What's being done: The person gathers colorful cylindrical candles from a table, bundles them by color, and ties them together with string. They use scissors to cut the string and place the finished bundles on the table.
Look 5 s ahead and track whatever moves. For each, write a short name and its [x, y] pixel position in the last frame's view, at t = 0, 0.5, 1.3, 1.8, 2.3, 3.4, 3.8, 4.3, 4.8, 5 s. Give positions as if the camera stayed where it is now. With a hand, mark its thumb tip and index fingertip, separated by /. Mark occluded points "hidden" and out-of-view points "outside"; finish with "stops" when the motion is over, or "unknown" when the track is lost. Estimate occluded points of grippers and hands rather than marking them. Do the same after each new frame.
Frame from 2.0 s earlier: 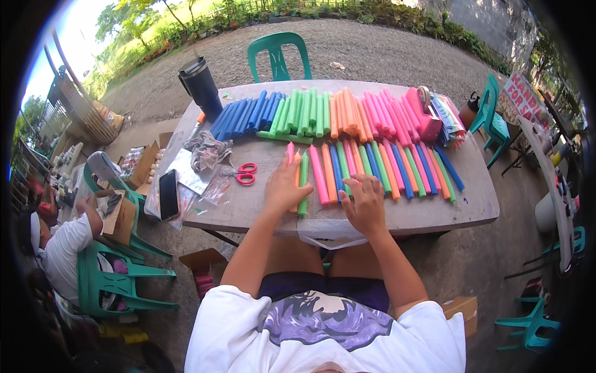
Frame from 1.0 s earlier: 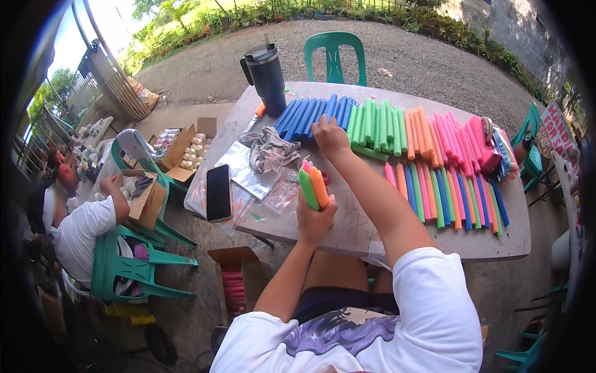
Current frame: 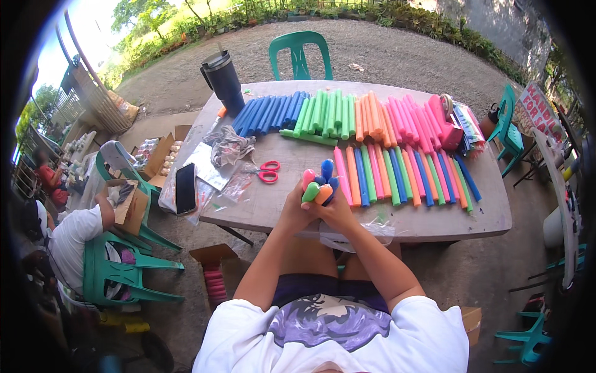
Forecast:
green, orange and pink candle bunch: [314, 189] [303, 185] [303, 182] [299, 181] [284, 178] [296, 181] [288, 180] [284, 178] [285, 175] [295, 174]
bunch of blue candles: [327, 177] [320, 180] [319, 179] [324, 174] [302, 130] hidden hidden hidden hidden hidden
bunch of blue candles: hidden hidden hidden hidden hidden [261, 120] [262, 119] [279, 120] [311, 167] [318, 173]
left hand: [328, 204]/[319, 178] [320, 201]/[317, 182] [322, 200]/[312, 172] [316, 196]/[309, 175] [304, 188]/[293, 177] [312, 194]/[298, 174] [307, 190]/[291, 169] [303, 186]/[293, 176] [315, 182]/[302, 168] [323, 186]/[304, 166]
right hand: [300, 207]/[314, 177] [297, 205]/[316, 171] [301, 198]/[308, 172] [314, 183]/[313, 176] [287, 130]/[295, 120] [246, 122]/[270, 98] [255, 127]/[277, 101] [278, 118]/[281, 119] [312, 200]/[323, 156] [312, 200]/[324, 162]

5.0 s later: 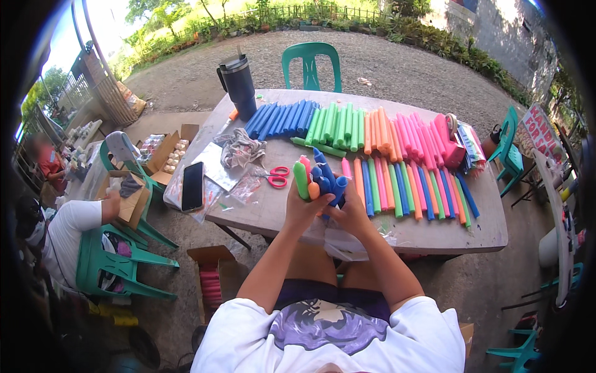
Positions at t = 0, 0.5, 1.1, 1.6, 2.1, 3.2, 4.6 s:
green, orange and pink candle bunch: [305, 181] [306, 185] [313, 194] [310, 195] [312, 192] [311, 189] [298, 190]
bunch of blue candles: [328, 182] [335, 186] [336, 186] [333, 188] [332, 190] [325, 200] [331, 185]
left hand: [332, 194]/[315, 174] [322, 188]/[306, 172] [322, 200]/[310, 183] [322, 205]/[308, 184] [320, 200]/[309, 183] [308, 202]/[306, 177] [307, 189]/[305, 184]
right hand: [320, 207]/[334, 171] [323, 198]/[335, 175] [325, 198]/[340, 182] [331, 201]/[337, 184] [319, 210]/[331, 184] [309, 224]/[332, 177] [313, 195]/[324, 180]

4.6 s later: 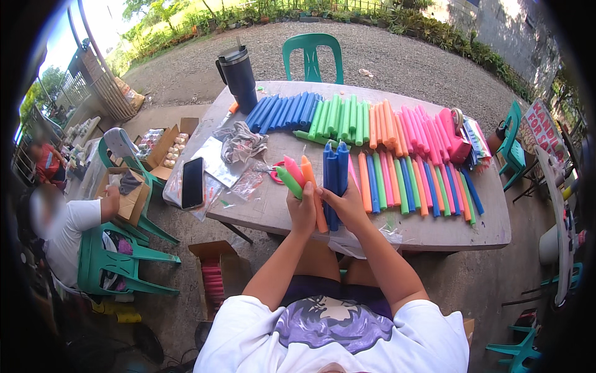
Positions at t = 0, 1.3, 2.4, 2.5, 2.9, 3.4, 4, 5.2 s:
green, orange and pink candle bunch: [302, 185] [277, 188] [288, 187] [304, 193] [322, 192] [314, 195] [312, 201] [317, 202]
bunch of blue candles: [335, 179] hidden [313, 161] stops
bunch of blue candles: hidden [272, 117] [331, 169] [342, 177] [344, 191] [338, 196] [337, 197] [343, 195]
left hand: [310, 183]/[309, 179] [297, 187]/[287, 183] [307, 191]/[301, 179] [321, 199]/[314, 184] [331, 202]/[318, 183] [323, 198]/[319, 190] [330, 204]/[319, 195] [332, 225]/[332, 196]
right hand: [317, 190]/[328, 174] [258, 116]/[287, 93] [318, 191]/[334, 155] [325, 198]/[348, 165] [329, 204]/[347, 180] [325, 206]/[338, 183] [321, 216]/[326, 192] [327, 210]/[328, 193]

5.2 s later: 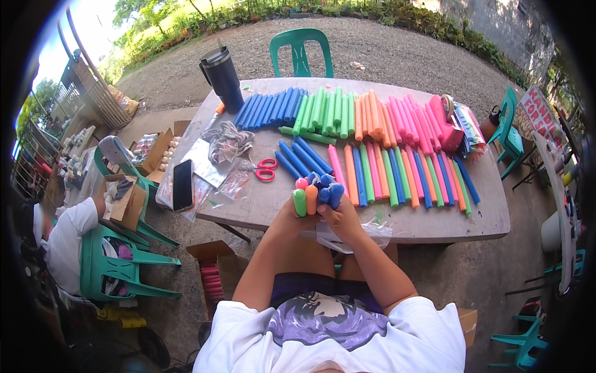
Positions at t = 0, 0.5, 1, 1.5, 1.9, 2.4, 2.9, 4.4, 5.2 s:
green, orange and pink candle bunch: [304, 198] [305, 197] [306, 194] [306, 194] [307, 195] [306, 194] [305, 194] [310, 191] [301, 185]
right hand: [313, 206]/[314, 188] [314, 204]/[314, 184] [324, 205]/[314, 187] [325, 206]/[315, 187] [325, 205]/[315, 187] [324, 206]/[314, 190] [310, 214]/[311, 188] [316, 221]/[321, 179] [319, 188]/[313, 182]

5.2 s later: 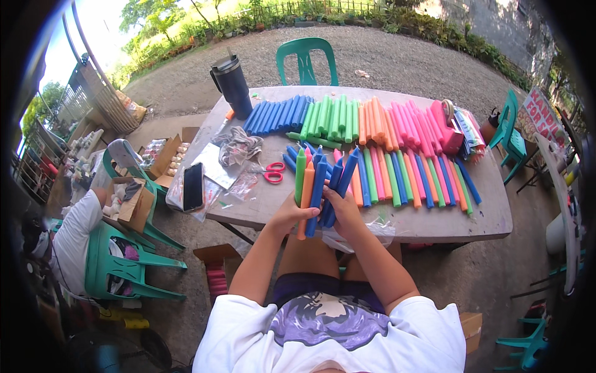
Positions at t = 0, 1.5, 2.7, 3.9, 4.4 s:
green, orange and pink candle bunch: [306, 186] [255, 192] [263, 186] [320, 173] [310, 180]
bunch of blue candles: [296, 157] [274, 162] [275, 118] hidden hidden
bunch of blue candles: [340, 185] [300, 157] [297, 119] hidden hidden
left hand: [320, 212]/[323, 184] [284, 193]/[282, 184] [294, 196]/[292, 184] [323, 170]/[302, 152] [221, 140]/[215, 133]
right hand: [323, 190]/[318, 185] [304, 181]/[310, 154] [272, 111]/[288, 105] [417, 254]/[420, 243] [423, 258]/[426, 247]

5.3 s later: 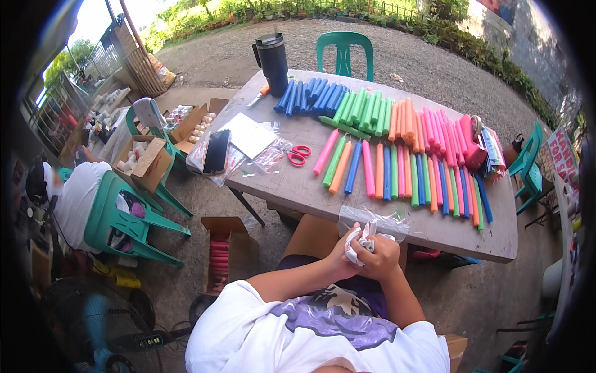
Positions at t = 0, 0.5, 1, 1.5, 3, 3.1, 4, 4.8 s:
crumpled gray-white rag: [359, 244] [331, 253] [355, 261] [289, 192] [274, 121] stops
small clear plastic bag: [269, 158] [269, 158] [269, 158] [269, 158] [272, 175] [278, 178] [341, 255] [339, 260]
left hand: [355, 226]/[369, 236] [336, 213]/[360, 209] [353, 241]/[370, 238] [276, 162]/[284, 179] [267, 206]/[265, 187] [279, 213]/[277, 198] [275, 243]/[297, 241] [330, 255]/[325, 249]
right hand: [350, 254]/[354, 243] [331, 259]/[338, 226] [348, 247]/[352, 237] [355, 262]/[353, 247] [370, 293]/[374, 280] [371, 291]/[374, 279] [369, 240]/[368, 230] [348, 253]/[349, 248]

